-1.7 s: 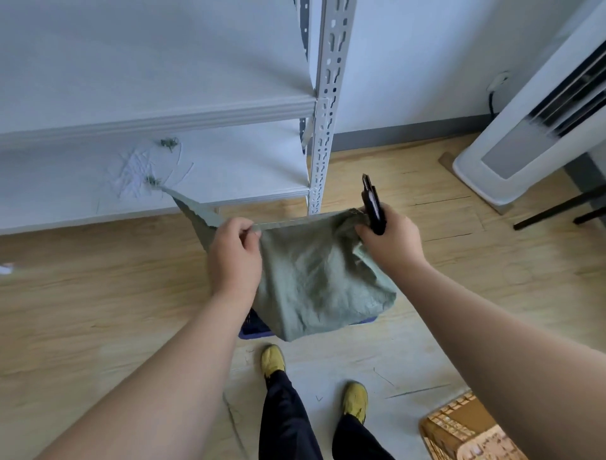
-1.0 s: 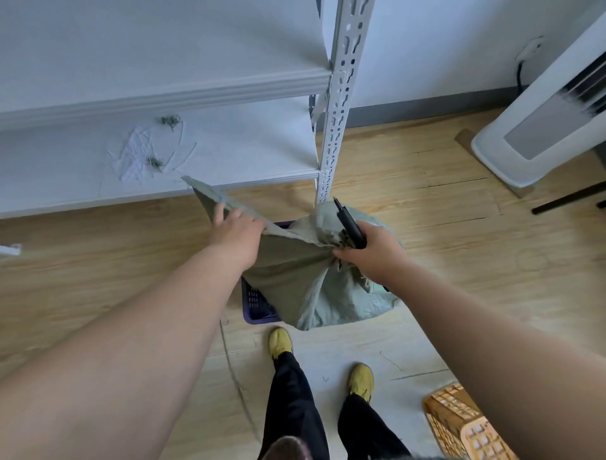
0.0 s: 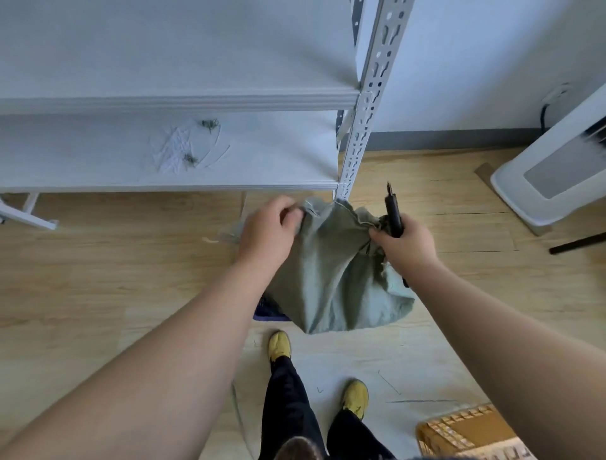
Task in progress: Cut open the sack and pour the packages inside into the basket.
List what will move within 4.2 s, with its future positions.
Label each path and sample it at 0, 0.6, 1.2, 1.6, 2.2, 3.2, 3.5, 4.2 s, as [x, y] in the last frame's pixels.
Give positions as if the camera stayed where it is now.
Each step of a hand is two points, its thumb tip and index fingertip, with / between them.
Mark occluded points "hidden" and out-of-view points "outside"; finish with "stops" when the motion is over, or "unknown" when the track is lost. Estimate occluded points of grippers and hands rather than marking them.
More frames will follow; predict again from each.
green woven sack: [331, 270] [360, 279] [378, 270] [384, 275] [369, 280] [354, 272] [350, 277] [352, 266]
black utility knife: [395, 218] [410, 231] [453, 207] [445, 207] [412, 217] [400, 205] [384, 213] [403, 197]
left hand: [295, 213]/[296, 209] [350, 237]/[350, 227] [363, 217]/[354, 217] [366, 211]/[361, 206] [358, 213]/[366, 209] [324, 212]/[319, 215] [342, 234]/[349, 230] [306, 222]/[320, 209]
right hand: [372, 229]/[377, 225] [388, 246]/[395, 242] [440, 231]/[437, 220] [431, 225]/[430, 216] [384, 245]/[389, 213] [380, 218]/[383, 213] [341, 239]/[362, 201] [383, 208]/[383, 188]

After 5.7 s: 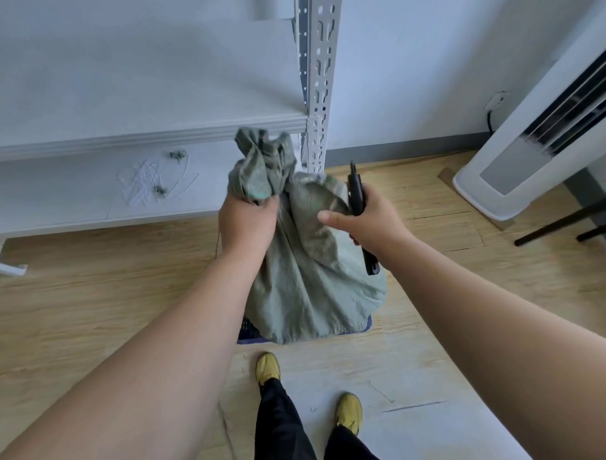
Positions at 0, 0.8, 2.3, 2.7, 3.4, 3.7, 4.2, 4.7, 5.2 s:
green woven sack: [303, 256] [295, 233] [276, 215] [289, 220] [278, 189] [274, 210] [265, 198] [258, 201] [249, 207]
black utility knife: [358, 204] [336, 219] [307, 236] [329, 249] [327, 205] [321, 221] [311, 204] [321, 199] [319, 202]
left hand: [273, 191]/[259, 186] [332, 279]/[275, 247] [289, 187]/[290, 192] [324, 258]/[293, 219] [264, 192]/[260, 190] [267, 180]/[254, 187] [302, 243]/[284, 235] [256, 174]/[243, 181] [250, 166]/[245, 168]
right hand: [317, 212]/[340, 192] [307, 226]/[318, 221] [267, 237]/[291, 223] [297, 219]/[311, 224] [291, 196]/[301, 194] [282, 225]/[302, 206] [283, 212]/[291, 203] [290, 190]/[290, 177] [285, 197]/[295, 180]

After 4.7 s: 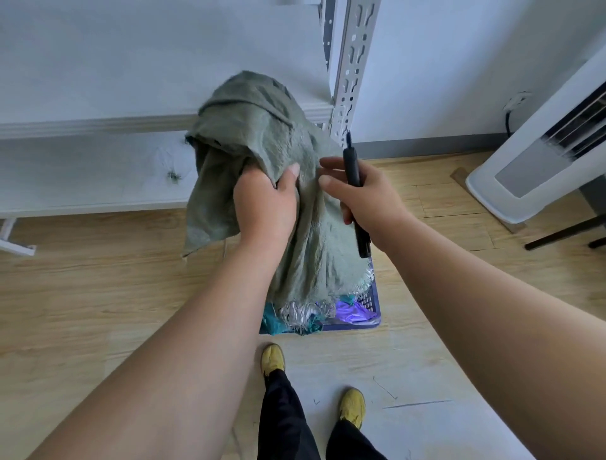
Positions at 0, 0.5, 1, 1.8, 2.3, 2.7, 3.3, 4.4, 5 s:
green woven sack: [289, 190] [282, 195] [287, 203] [277, 190] [286, 190] [275, 177] [277, 205] [252, 173] [256, 149]
black utility knife: [355, 190] [351, 194] [323, 202] [342, 174] [369, 189] [370, 191] [369, 186] [323, 168] [329, 145]
left hand: [290, 161]/[275, 168] [286, 152]/[279, 155] [281, 155]/[273, 155] [288, 189]/[280, 193] [282, 169]/[271, 178] [290, 163]/[279, 173] [277, 165]/[267, 171] [311, 233]/[276, 198] [271, 191]/[265, 189]
right hand: [324, 179]/[323, 167] [318, 186]/[327, 170] [283, 205]/[301, 184] [305, 164]/[309, 159] [337, 174]/[339, 170] [338, 179]/[341, 170] [339, 174]/[347, 160] [285, 172]/[297, 159] [292, 131]/[301, 122]

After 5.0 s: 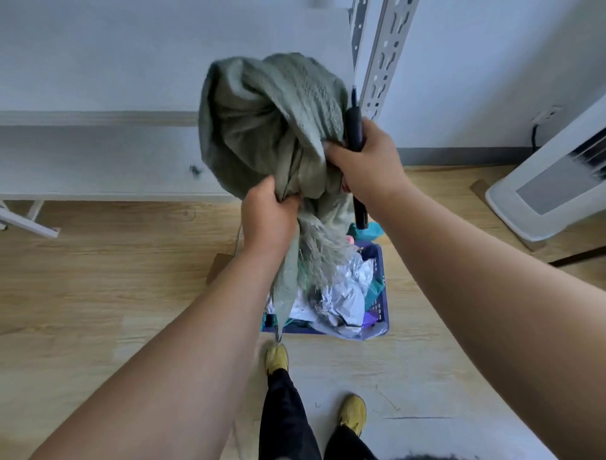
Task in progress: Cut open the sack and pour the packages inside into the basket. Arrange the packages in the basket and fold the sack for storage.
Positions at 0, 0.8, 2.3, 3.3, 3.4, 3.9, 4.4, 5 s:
green woven sack: [284, 152] [257, 82] [193, 110] [15, 274] [43, 287] [151, 303] [175, 317] [175, 317]
black utility knife: [356, 152] [330, 177] [339, 172] [201, 260] [208, 269] [231, 267] [236, 265] [242, 267]
long teal mailer with white labels: hidden [244, 305] [244, 305] [244, 305] [244, 305] [244, 305] [247, 297] [237, 267]
left hand: [294, 193]/[288, 191] [291, 120]/[281, 119] [204, 157]/[185, 134] [49, 299]/[48, 291] [65, 310]/[64, 303] [145, 315]/[146, 304] [239, 308]/[240, 307] [229, 277]/[227, 271]
right hand: [321, 136]/[331, 128] [285, 184]/[302, 162] [292, 180]/[309, 156] [181, 264]/[186, 258] [190, 274]/[194, 268] [225, 273]/[224, 269] [233, 274]/[235, 270] [235, 271]/[234, 268]

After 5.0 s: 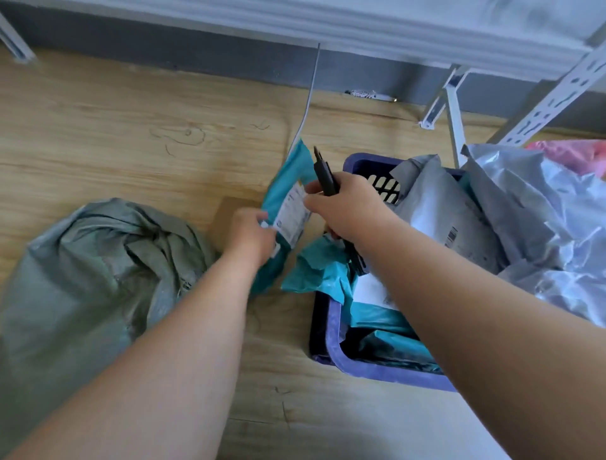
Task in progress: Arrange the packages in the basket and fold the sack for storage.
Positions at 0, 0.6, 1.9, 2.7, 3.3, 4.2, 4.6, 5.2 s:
black utility knife: [329, 188] [384, 131] [474, 62] [364, 75] [256, 178] [266, 173] [407, 96] outside
long teal mailer with white labels: [284, 213] [330, 175] [403, 104] [343, 118] [354, 116] stops
small cardboard box: [230, 220] [230, 220] [230, 220] [230, 220] [241, 227] [232, 132] outside [409, 183]
left hand: [272, 225]/[268, 214] [276, 133]/[329, 120] [368, 127]/[383, 55] [238, 119]/[228, 78] [237, 226]/[216, 207] [254, 160]/[189, 135] [328, 32]/outside [495, 208]/[426, 135]
right hand: [308, 196]/[305, 190] [343, 150]/[359, 103] [438, 73]/[444, 32] [340, 84]/[343, 62] [248, 189]/[248, 181] [247, 172]/[248, 164] [384, 52]/[392, 29] [594, 160]/[589, 134]

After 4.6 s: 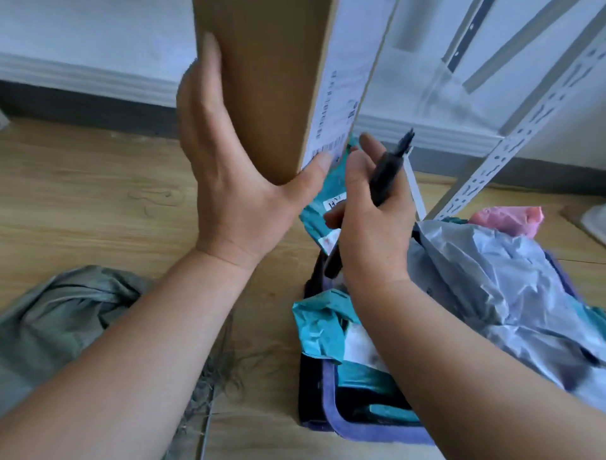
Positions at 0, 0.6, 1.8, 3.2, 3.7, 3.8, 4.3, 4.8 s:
black utility knife: [381, 185] [552, 253] [594, 325] [480, 281] [452, 284] [453, 292] [433, 260] [449, 292]
small cardboard box: [289, 81] [394, 241] [210, 207] stops
purple plastic basket: [450, 337] [450, 337] [450, 337] [265, 293] [247, 277] [249, 277] [247, 287] [248, 284]
small crumpled teal packet: hidden hidden hidden [450, 248] [450, 248] [450, 248] [452, 250] [454, 293]
left hand: [320, 145]/[207, 63] [458, 267]/[395, 208] [521, 381]/[545, 332] [459, 311]/[458, 309] [446, 270]/[439, 251] [442, 279]/[433, 243] [423, 279]/[418, 253] [433, 285]/[425, 261]
right hand: [361, 156]/[365, 138] [522, 228]/[514, 208] [578, 328]/[582, 336] [448, 260]/[455, 266] [435, 269]/[436, 270] [444, 283]/[440, 284] [445, 275]/[443, 264] [459, 310]/[455, 306]

